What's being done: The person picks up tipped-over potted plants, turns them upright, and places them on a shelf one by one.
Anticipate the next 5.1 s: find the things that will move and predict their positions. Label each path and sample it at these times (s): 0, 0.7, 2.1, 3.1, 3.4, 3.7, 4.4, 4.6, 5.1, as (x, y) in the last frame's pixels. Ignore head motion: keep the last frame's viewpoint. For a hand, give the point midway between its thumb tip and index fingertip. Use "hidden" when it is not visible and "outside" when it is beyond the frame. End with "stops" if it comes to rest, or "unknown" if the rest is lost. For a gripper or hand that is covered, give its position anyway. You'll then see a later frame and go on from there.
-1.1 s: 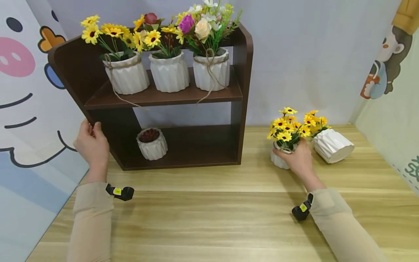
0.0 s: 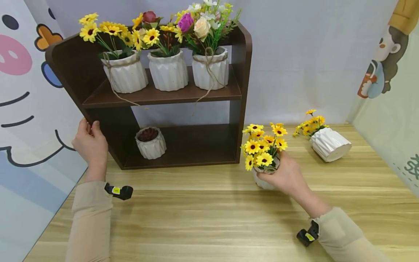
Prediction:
white pot of yellow flowers tied with twine: (266, 162) (236, 167) (194, 150) (188, 144) (189, 145) (184, 142) (174, 136) stops
right hand: (258, 161) (232, 168) (194, 148) (188, 141) (190, 142) (188, 138) (177, 132) stops

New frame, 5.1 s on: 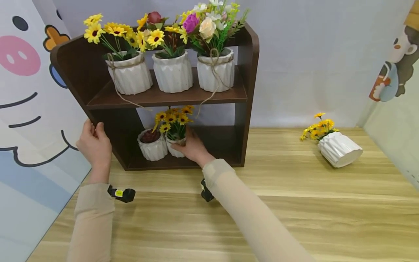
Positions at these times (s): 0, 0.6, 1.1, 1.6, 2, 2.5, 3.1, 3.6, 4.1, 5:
right hand: (180, 133) (183, 143) (199, 155) (217, 161) (236, 166) (263, 163) (290, 150) (306, 143) (312, 138) (317, 140)

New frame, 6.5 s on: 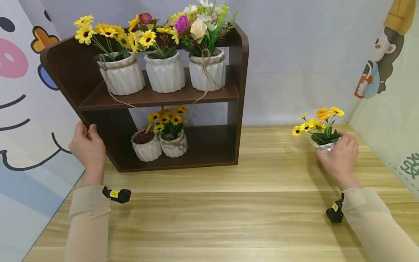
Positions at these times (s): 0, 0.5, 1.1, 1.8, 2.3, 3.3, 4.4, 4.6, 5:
plain white ribbed pot of yellow flowers: (325, 140) (320, 143) (323, 147) (322, 146) (321, 146) (287, 153) (256, 170) (249, 173) (231, 177)
right hand: (320, 140) (313, 141) (318, 145) (315, 143) (313, 143) (282, 149) (247, 169) (243, 169) (227, 174)

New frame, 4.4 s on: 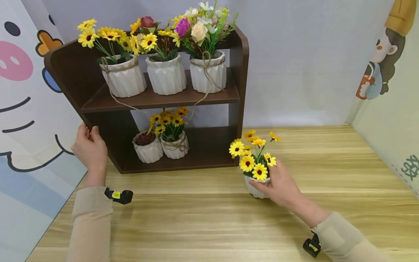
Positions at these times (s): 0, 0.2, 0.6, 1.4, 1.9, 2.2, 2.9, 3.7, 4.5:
plain white ribbed pot of yellow flowers: (257, 172) (250, 175) (232, 179) (213, 165) (208, 154) (208, 149) (210, 139) (210, 136) (209, 136)
right hand: (248, 170) (244, 171) (228, 175) (213, 167) (208, 155) (207, 148) (209, 137) (210, 133) (208, 139)

